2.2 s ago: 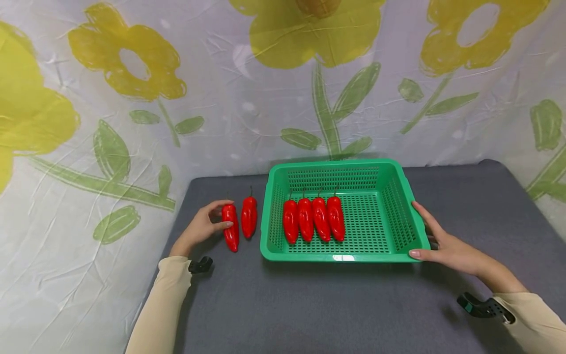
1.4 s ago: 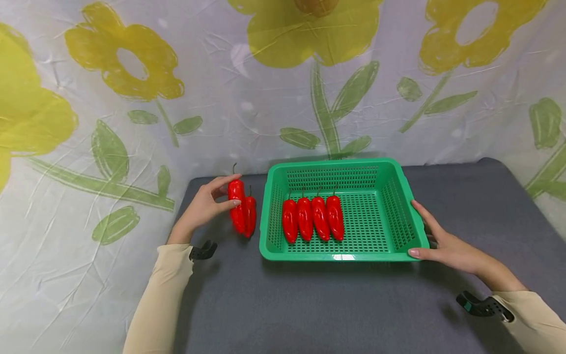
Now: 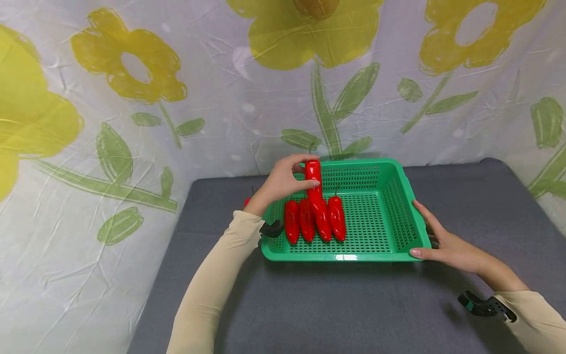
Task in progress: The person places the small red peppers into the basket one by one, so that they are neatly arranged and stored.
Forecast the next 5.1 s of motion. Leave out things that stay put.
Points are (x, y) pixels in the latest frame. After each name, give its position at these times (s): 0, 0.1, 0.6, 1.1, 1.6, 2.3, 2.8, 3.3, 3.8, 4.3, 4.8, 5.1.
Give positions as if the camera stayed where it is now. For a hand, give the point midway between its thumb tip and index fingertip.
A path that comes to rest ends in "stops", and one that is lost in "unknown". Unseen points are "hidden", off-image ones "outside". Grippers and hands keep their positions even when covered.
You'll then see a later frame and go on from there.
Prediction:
small red pepper: (314, 186) (319, 186) (340, 193) (351, 199) (353, 208) (354, 213) stops
left hand: (314, 171) (319, 171) (339, 178) (349, 184) (352, 192) (354, 197) (353, 199) stops

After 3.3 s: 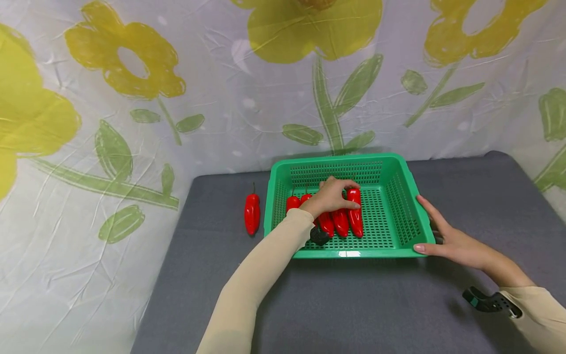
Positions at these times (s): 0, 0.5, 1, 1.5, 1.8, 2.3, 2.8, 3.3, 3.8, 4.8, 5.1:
left hand: (354, 196) (352, 197) (352, 196) (351, 196) (351, 195) (350, 178) (308, 154) (246, 157) (233, 179) (245, 200) (248, 201)

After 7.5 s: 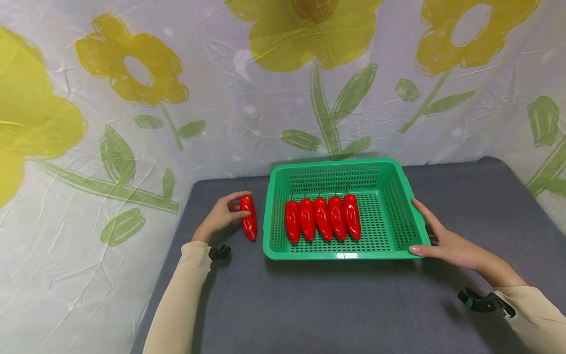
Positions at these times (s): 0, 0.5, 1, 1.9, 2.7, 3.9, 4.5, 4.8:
small red pepper: (249, 217) (248, 206) (252, 196) (281, 185) (311, 182) (356, 189) (366, 203) (366, 208)
left hand: (246, 204) (245, 192) (249, 179) (280, 168) (310, 166) (355, 172) (367, 186) (368, 192)

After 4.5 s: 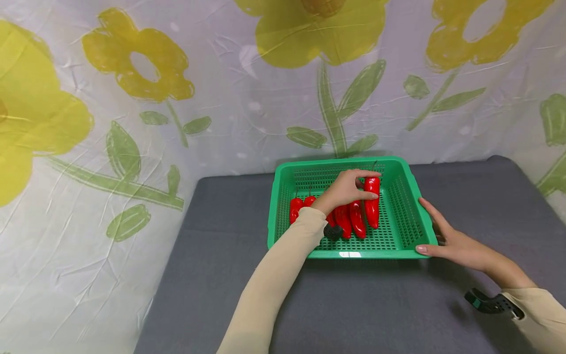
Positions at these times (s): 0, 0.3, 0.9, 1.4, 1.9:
small red pepper: (372, 202) (372, 207) (372, 211) stops
left hand: (373, 185) (374, 191) (374, 196) stops

